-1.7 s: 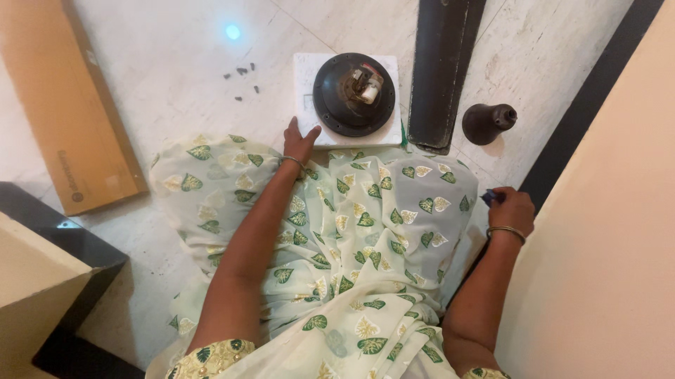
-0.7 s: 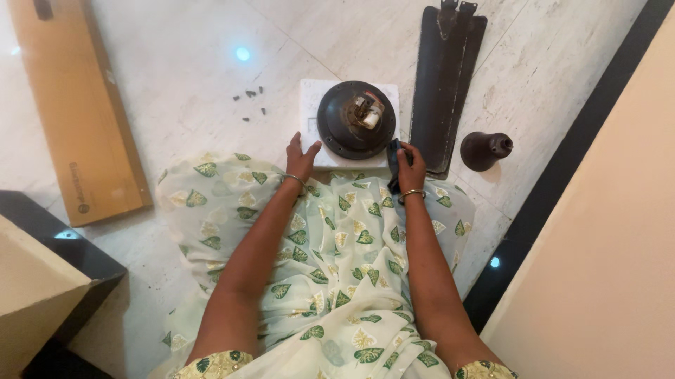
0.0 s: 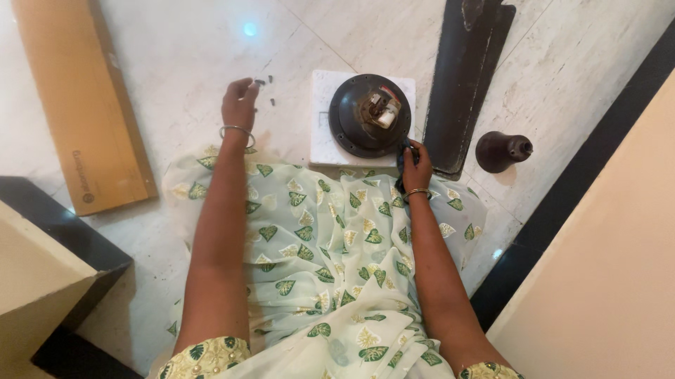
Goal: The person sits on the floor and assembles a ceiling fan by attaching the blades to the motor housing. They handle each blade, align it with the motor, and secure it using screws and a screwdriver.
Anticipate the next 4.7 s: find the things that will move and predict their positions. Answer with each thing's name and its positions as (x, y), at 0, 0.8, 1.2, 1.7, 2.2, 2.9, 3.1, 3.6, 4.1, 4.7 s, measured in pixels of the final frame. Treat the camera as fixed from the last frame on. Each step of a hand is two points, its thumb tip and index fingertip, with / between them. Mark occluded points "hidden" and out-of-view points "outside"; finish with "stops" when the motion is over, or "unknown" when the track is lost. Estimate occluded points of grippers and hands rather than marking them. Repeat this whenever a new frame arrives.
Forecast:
dark cleaning cloth: (404, 160) (408, 155) (408, 145) (368, 155) hidden hidden hidden (372, 85) (383, 91) (401, 99)
left hand: (255, 86)/(251, 81) (314, 128)/(310, 118) (330, 154)/(325, 123) (333, 153)/(324, 119) (326, 149)/(321, 120) (331, 153)/(324, 121) stops
right hand: (407, 149)/(409, 142) (412, 150)/(418, 137) (404, 148)/(414, 131) (368, 169)/(374, 140) (327, 150)/(335, 121) (344, 93)/(353, 77) (354, 89)/(364, 81) (374, 88)/(370, 79) (380, 89)/(371, 76) (409, 103)/(405, 90)

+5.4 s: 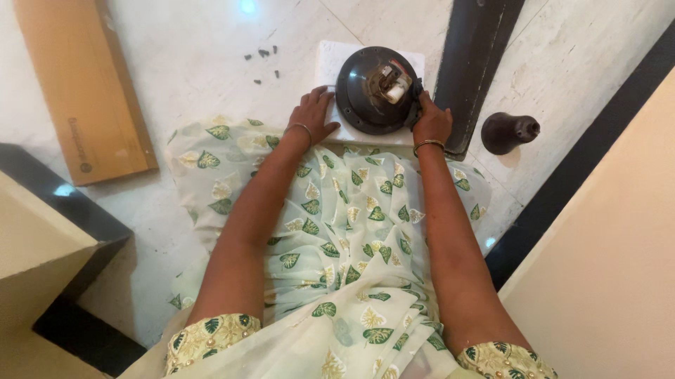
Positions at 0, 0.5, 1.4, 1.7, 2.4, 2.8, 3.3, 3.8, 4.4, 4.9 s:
dark cleaning cloth: (416, 103) (406, 123) (370, 127) (334, 145) (338, 146) (351, 146) stops
dark brown fan blade: (471, 63) (471, 63) (471, 63) (471, 63) (471, 63) (471, 63) (474, 53) (469, 54) (510, 47) (538, 67)
left hand: (337, 128)/(331, 93) (336, 129)/(330, 96) (332, 142)/(306, 105) (320, 134)/(308, 106) (320, 131)/(311, 99) (324, 135)/(309, 100) (324, 135)/(310, 99) (325, 133)/(314, 106) (326, 134)/(309, 98) (344, 137)/(342, 93)
right hand: (425, 109)/(421, 91) (415, 125)/(414, 109) (381, 139)/(373, 124) (350, 152)/(342, 142) (343, 157)/(349, 148) (459, 106)/(475, 94) (434, 122)/(481, 107) (436, 121)/(479, 114) (485, 110)/(490, 109) (468, 153)/(482, 145)

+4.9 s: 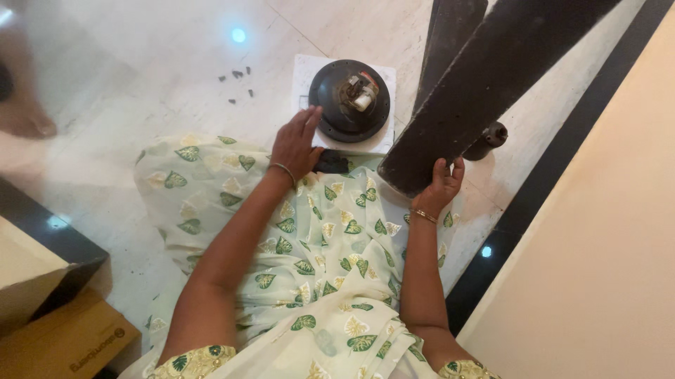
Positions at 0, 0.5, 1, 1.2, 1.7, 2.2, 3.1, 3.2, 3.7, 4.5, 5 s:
dark brown fan blade: (494, 79) (455, 95) (466, 82) (456, 66) (317, 29) (261, 81) (276, 112) (275, 107) (199, 53) (142, 83) (141, 72)
left hand: (321, 149)/(315, 107) (342, 164)/(356, 158) (403, 185)/(364, 103) (429, 175)/(377, 72) (332, 84)/(259, 2) (257, 119)/(256, 58) (269, 150)/(293, 94) (266, 141)/(286, 87) (280, 112)/(280, 103) (263, 107)/(261, 107) (265, 104)/(262, 105)
right hand: (439, 160)/(452, 152) (416, 176)/(430, 161) (379, 194)/(396, 182) (363, 203)/(383, 189) (348, 192)/(363, 169) (418, 154)/(429, 139) (391, 156)/(392, 149) (391, 151)/(391, 145) (341, 124)/(340, 119) (387, 57)/(383, 47) (366, 61)/(359, 65)

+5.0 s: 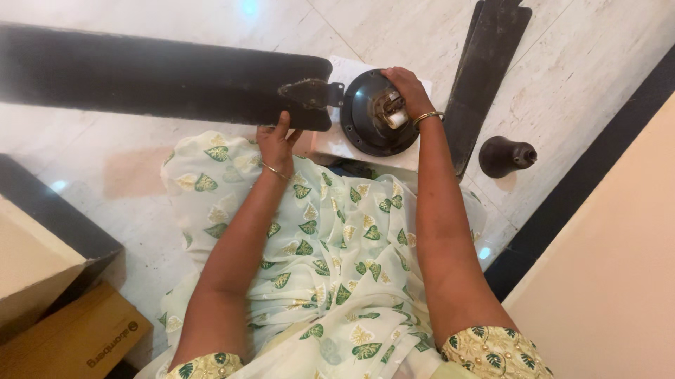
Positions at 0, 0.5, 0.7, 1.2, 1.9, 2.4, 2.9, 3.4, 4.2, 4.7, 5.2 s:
dark brown fan blade: (163, 77) (175, 84) (166, 80) (174, 80) (169, 66) (172, 63) (166, 61) (58, 70) (60, 64) (137, 60) (182, 73)
round dark fan motor housing: (381, 113) (382, 117) (383, 122) (383, 121) (379, 113) (374, 111) (372, 112) (362, 119) stops
left hand: (285, 113)/(282, 112) (286, 112)/(283, 113) (286, 112)/(279, 110) (287, 112)/(284, 111) (298, 111)/(292, 111) (303, 113)/(296, 109) (301, 109)/(293, 105) (192, 90)/(180, 82) (205, 78)/(198, 73) (263, 98)/(252, 90) (294, 110)/(286, 107)
right hand: (392, 71)/(384, 75) (403, 72)/(397, 82) (408, 78)/(405, 89) (356, 168)/(406, 136) (352, 152)/(400, 123) (352, 151)/(398, 123) (355, 155)/(396, 129) (307, 162)/(301, 134) (284, 151)/(277, 144) (370, 166)/(369, 162) (370, 164)/(366, 157)

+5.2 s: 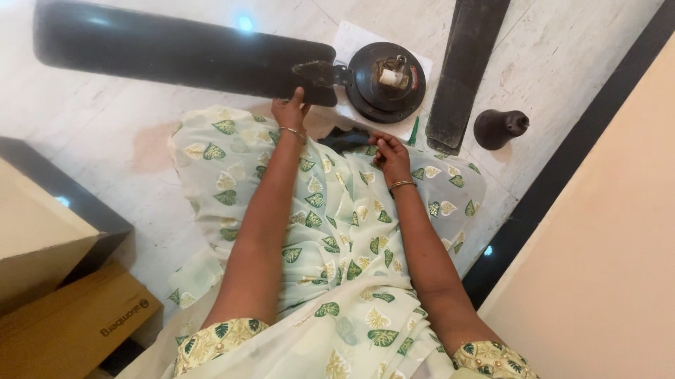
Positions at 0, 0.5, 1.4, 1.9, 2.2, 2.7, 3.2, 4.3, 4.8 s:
dark brown fan blade: (190, 53) (195, 50) (202, 49) (205, 59) (205, 60) (208, 61) (209, 61) (205, 58) (201, 55)
small dark screws: (372, 136) (366, 142) (366, 140) (363, 141) (363, 141) (362, 140) (362, 140) (348, 76) (344, 69)
right hand: (379, 141)/(375, 134) (370, 144)/(371, 139) (369, 144)/(368, 138) (366, 145)/(365, 138) (365, 144)/(364, 138) (365, 144)/(365, 137) (365, 143)/(364, 137) (352, 80)/(351, 80) (350, 78)/(350, 81)

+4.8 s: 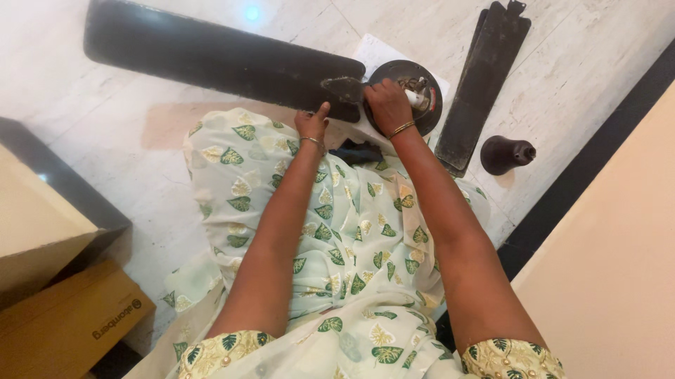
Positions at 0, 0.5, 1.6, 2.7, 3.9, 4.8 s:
small dark screws: (366, 87) (365, 87) (370, 101) (365, 100) (368, 75) (367, 78)
right hand: (371, 97)/(371, 99) (372, 98)/(368, 99) (371, 102)/(373, 100) (364, 99)/(374, 94) (373, 77)/(368, 71) (372, 82)/(372, 73)

